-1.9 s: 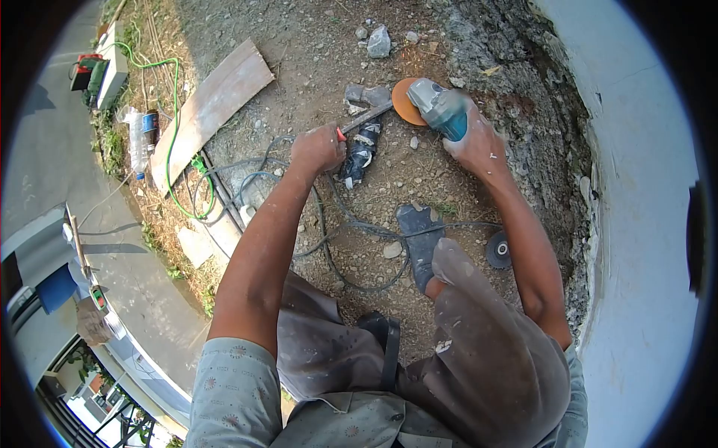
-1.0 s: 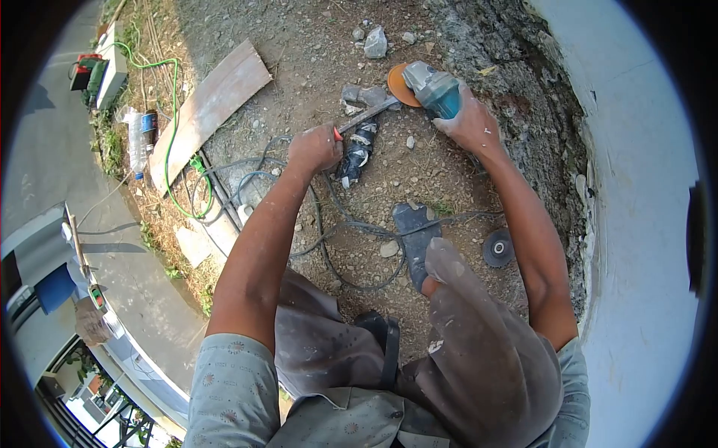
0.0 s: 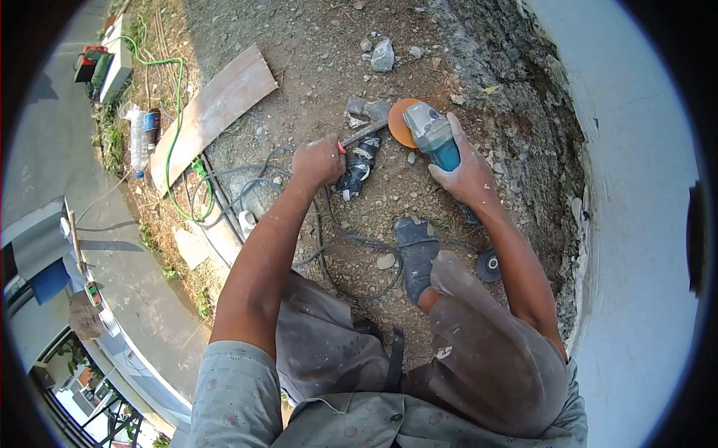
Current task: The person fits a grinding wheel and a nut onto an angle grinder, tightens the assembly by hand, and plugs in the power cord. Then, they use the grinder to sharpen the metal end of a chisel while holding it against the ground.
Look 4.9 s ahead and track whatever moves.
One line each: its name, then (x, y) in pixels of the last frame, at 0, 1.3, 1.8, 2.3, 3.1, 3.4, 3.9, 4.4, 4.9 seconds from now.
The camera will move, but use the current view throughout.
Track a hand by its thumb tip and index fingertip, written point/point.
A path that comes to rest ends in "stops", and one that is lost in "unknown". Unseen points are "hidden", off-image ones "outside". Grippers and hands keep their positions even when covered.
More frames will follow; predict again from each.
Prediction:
teal angle grinder with orange disc: (433, 136) (436, 130) (443, 137) (432, 133) (435, 128) (445, 115) (435, 137) (431, 135) (435, 129)
left hand: (341, 156)/(332, 148) (333, 166)/(326, 146) (292, 197)/(275, 160) (341, 161)/(328, 148) stops
right hand: (437, 167)/(453, 113) (437, 161)/(459, 109) (442, 167)/(469, 117) (434, 166)/(456, 114) (435, 158)/(458, 108) (443, 142)/(470, 96) (436, 168)/(460, 118) (432, 165)/(455, 114) (435, 160)/(459, 109)

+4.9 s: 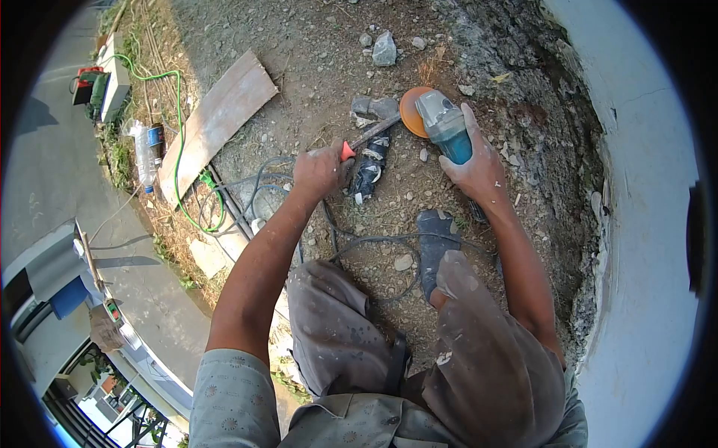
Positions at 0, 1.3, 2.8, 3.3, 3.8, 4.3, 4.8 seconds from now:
teal angle grinder with orange disc: (445, 125) (444, 128) (445, 127) (468, 122) (444, 129) (444, 128) (439, 132)
right hand: (447, 158)/(468, 103) (448, 161)/(466, 106) (446, 161)/(466, 105) (466, 153)/(494, 102) (448, 163)/(467, 108) stops

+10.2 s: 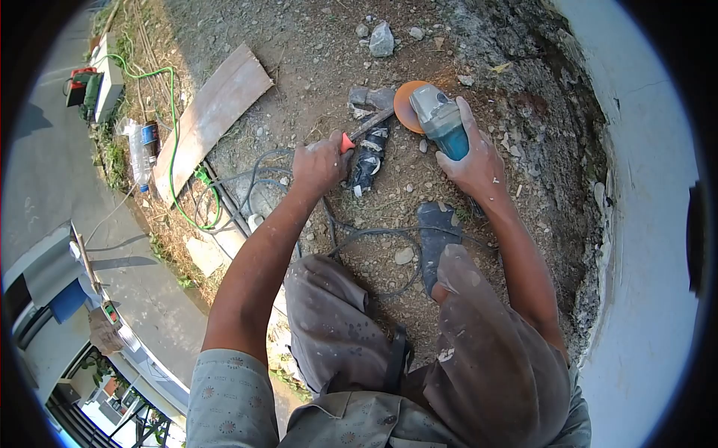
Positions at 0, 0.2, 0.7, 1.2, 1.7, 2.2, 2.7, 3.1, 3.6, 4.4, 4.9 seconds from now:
teal angle grinder with orange disc: (441, 120) (441, 120) (442, 119) (456, 108) (438, 123) (438, 121) (439, 121) (441, 119) (446, 113) stops

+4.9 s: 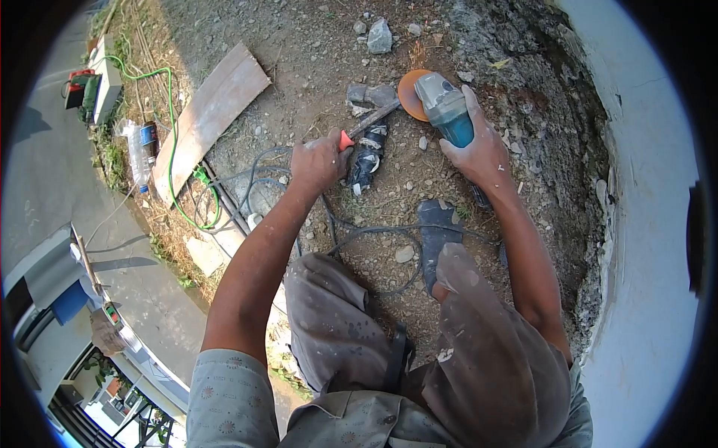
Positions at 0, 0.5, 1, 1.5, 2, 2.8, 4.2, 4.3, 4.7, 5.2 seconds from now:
teal angle grinder with orange disc: (445, 108) (446, 108) (445, 110) (445, 109) (445, 110) (468, 89) (447, 97) (458, 88) (454, 117) (438, 117)
right hand: (448, 140)/(468, 85) (448, 142)/(469, 86) (449, 144)/(470, 88) (448, 143)/(468, 87) (448, 144)/(469, 88) (463, 116)/(493, 66) (448, 130)/(469, 75) (456, 119)/(480, 68) (458, 153)/(479, 95) (444, 152)/(462, 93)

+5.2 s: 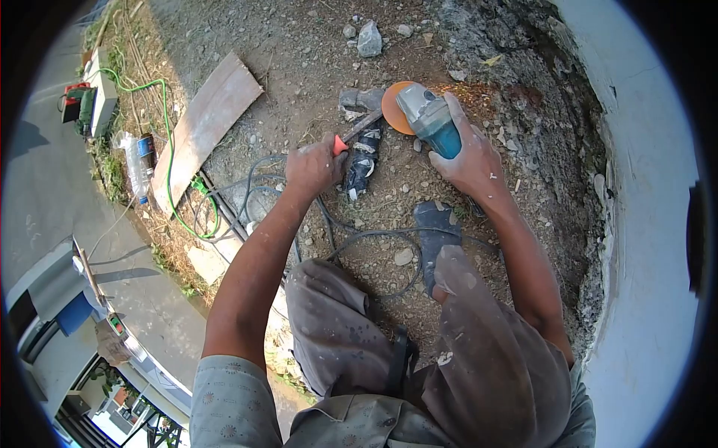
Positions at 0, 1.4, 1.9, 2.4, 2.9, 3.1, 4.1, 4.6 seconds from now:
teal angle grinder with orange disc: (430, 119) (430, 119) (433, 117) (462, 100) (429, 120) (430, 119) (460, 96) (435, 113)
right hand: (438, 154)/(453, 93) (439, 156)/(451, 92) (442, 154)/(455, 91) (460, 135)/(484, 81) (438, 158)/(452, 95) (439, 156)/(453, 94) (458, 127)/(481, 74) (441, 149)/(458, 89)

